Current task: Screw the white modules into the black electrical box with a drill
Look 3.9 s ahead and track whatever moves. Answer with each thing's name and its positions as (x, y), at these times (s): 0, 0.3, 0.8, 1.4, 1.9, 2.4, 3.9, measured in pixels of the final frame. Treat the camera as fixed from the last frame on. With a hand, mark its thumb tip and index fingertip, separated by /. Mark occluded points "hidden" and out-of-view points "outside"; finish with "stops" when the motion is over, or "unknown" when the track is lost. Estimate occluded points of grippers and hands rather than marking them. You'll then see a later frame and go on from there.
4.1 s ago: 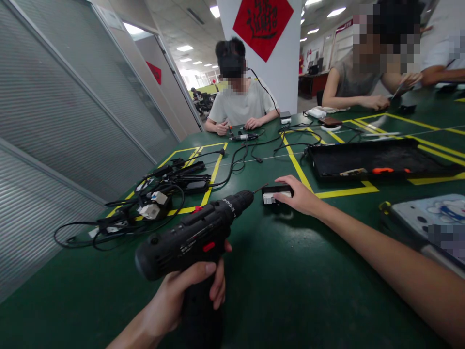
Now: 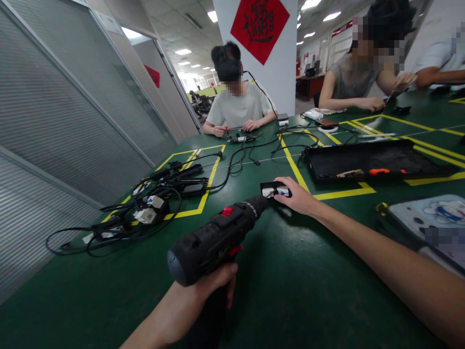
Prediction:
left hand: (237, 262)/(230, 297) (236, 263)/(231, 297) (236, 263)/(235, 290) (237, 263)/(242, 280) (236, 261)/(239, 246) (239, 263)/(238, 287) (242, 265)/(241, 252)

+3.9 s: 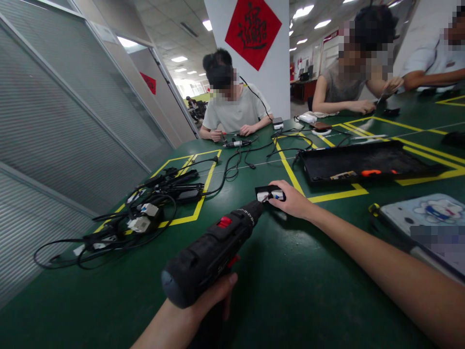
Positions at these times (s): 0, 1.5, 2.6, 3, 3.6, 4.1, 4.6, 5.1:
left hand: (236, 273)/(236, 259) (240, 269)/(237, 250) (242, 279)/(238, 262) (240, 276)/(244, 257) (236, 275)/(239, 273) (237, 274)/(238, 254) (237, 272)/(237, 266) (236, 272)/(228, 303)

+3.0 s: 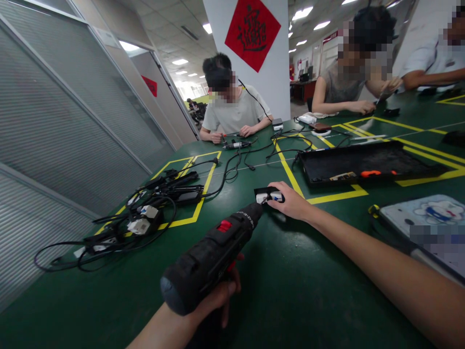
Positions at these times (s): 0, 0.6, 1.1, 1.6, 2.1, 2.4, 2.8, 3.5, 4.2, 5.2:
black and red cordless drill: (209, 262) (211, 261) (209, 258) (209, 258) (207, 257) (209, 257) (210, 257) (214, 255) (220, 258) (219, 260)
left hand: (238, 280)/(243, 261) (234, 278)/(238, 276) (235, 278)/(237, 257) (236, 276)/(236, 269) (234, 276)/(226, 307) (235, 277)/(236, 256) (236, 277)/(239, 260) (237, 278)/(238, 276) (239, 284)/(242, 272) (239, 285)/(241, 270)

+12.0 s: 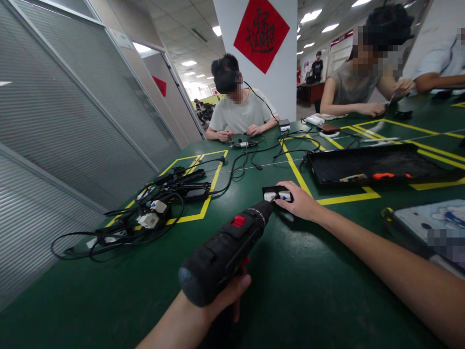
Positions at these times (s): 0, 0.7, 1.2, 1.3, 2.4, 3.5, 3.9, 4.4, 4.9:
left hand: (248, 274)/(248, 269) (249, 274)/(246, 258) (248, 274)/(248, 269) (247, 273)/(248, 269) (248, 276)/(249, 274) (243, 270)/(248, 270) stops

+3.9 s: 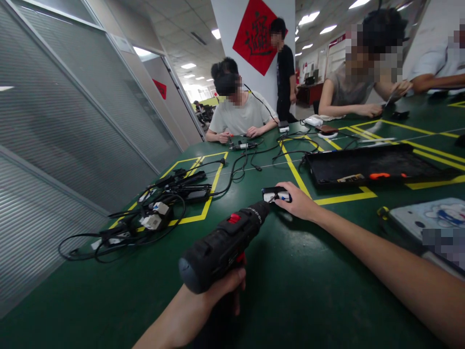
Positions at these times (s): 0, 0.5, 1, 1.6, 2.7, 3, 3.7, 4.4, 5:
black and red cordless drill: (222, 248) (221, 250) (220, 249) (224, 251) (225, 253) (226, 254) (224, 252) (233, 258) (238, 262)
left hand: (243, 268)/(247, 268) (244, 271)/(246, 269) (243, 271)/(244, 267) (245, 273)/(249, 267) (247, 272)/(246, 272) (248, 273)/(244, 287) (246, 271)/(246, 269) (253, 283)/(257, 266) (255, 287)/(255, 273)

